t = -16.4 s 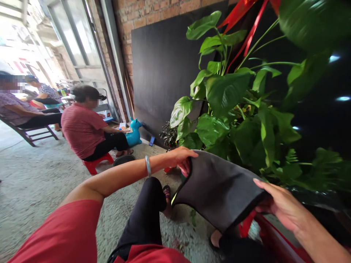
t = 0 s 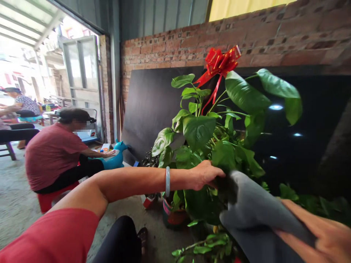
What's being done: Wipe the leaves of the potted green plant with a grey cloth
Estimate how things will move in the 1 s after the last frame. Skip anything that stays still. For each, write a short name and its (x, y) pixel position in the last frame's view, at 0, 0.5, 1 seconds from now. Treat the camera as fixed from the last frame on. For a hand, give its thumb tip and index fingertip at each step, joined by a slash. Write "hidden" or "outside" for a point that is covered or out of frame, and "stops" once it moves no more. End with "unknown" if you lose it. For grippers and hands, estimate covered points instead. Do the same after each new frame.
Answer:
grey cloth with black trim: hidden (221, 206) (240, 200)
left hand: (226, 176)/(225, 176) (211, 175)/(211, 179) unknown

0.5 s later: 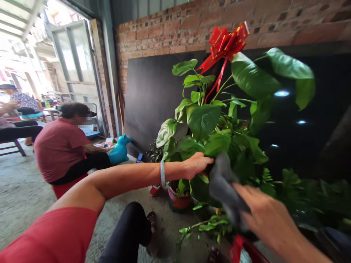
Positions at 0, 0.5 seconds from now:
grey cloth with black trim: (226, 190) (244, 183)
right hand: (250, 202)/(234, 185) (259, 189)/(254, 174)

